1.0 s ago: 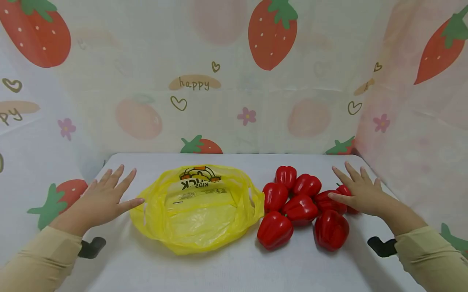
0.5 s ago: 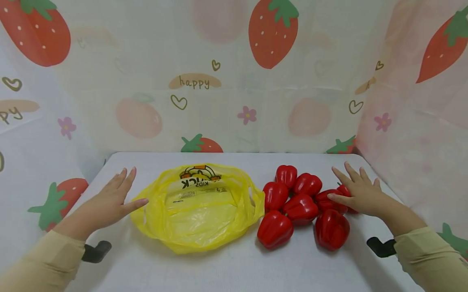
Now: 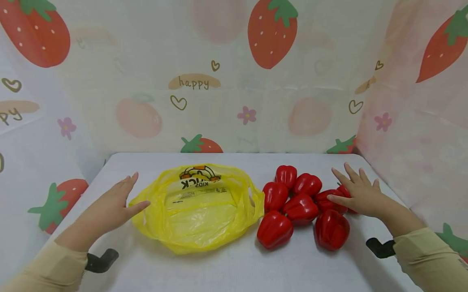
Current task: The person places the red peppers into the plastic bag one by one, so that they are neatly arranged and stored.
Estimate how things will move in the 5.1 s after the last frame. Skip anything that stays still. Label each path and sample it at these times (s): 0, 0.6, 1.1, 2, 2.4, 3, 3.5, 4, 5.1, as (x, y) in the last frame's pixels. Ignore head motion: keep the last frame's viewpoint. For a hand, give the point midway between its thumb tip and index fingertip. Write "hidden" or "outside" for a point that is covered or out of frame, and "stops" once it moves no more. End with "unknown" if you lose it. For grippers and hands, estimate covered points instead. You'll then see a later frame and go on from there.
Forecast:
left hand: (147, 187) (148, 190) (152, 197) (154, 203) stops

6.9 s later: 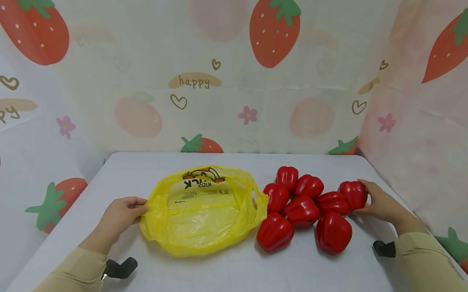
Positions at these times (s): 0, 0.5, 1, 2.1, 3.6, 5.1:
red bell pepper: (353, 195) (355, 190) (354, 181) (299, 165) (208, 180) (183, 200)
right hand: (343, 193) (346, 188) (343, 179) (294, 164) (210, 175) (185, 193)

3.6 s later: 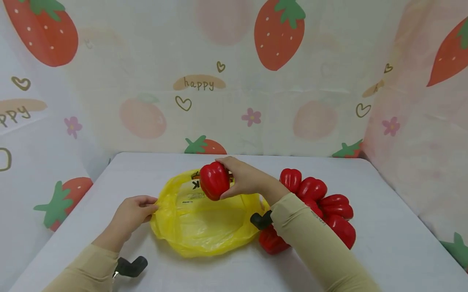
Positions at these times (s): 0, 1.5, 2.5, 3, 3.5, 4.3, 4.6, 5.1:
red bell pepper: (214, 181) (189, 200) stops
right hand: (216, 176) (191, 194) (188, 194) (192, 189) (198, 180) (233, 163) (253, 163) (286, 169)

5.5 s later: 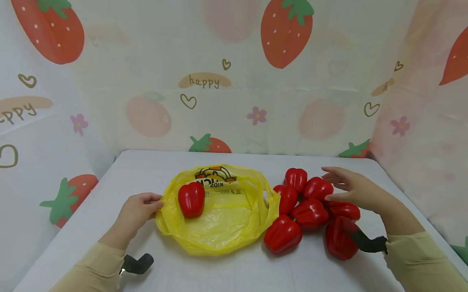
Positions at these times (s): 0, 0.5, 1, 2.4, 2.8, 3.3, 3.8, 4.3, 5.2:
red bell pepper: (342, 209) (342, 209) (342, 209) (342, 205) (342, 204) (342, 204) (342, 203) (342, 202) (345, 200)
right hand: (313, 181) (331, 190) (334, 201) (342, 195) (341, 198) (337, 203) (335, 199) stops

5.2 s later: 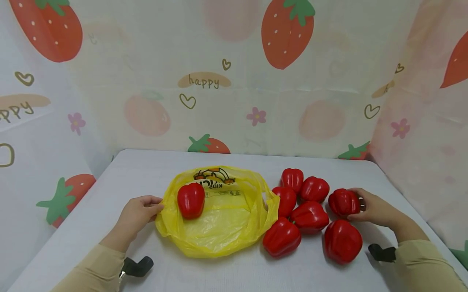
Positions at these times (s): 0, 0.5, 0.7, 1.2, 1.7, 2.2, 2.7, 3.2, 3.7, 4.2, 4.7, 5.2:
red bell pepper: (344, 203) (346, 194) (343, 190) (327, 181) (307, 173) (280, 170) (252, 172) (232, 176) (220, 184) (216, 192) (214, 196) (214, 195)
right hand: (335, 200) (338, 192) (334, 188) (320, 179) (301, 171) (276, 168) (250, 171) (232, 175) (220, 181) (216, 186) stops

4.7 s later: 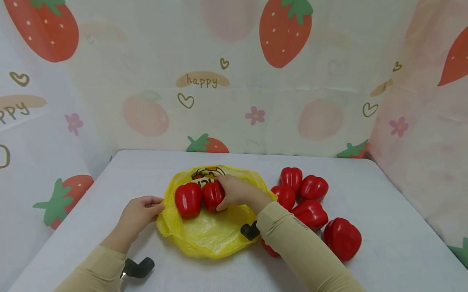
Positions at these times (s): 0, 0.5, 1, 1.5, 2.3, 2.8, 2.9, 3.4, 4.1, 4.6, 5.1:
right hand: (214, 190) (213, 188) (214, 186) (217, 184) (220, 172) (240, 161) (246, 159) (280, 159) (305, 171) (308, 181) (309, 178)

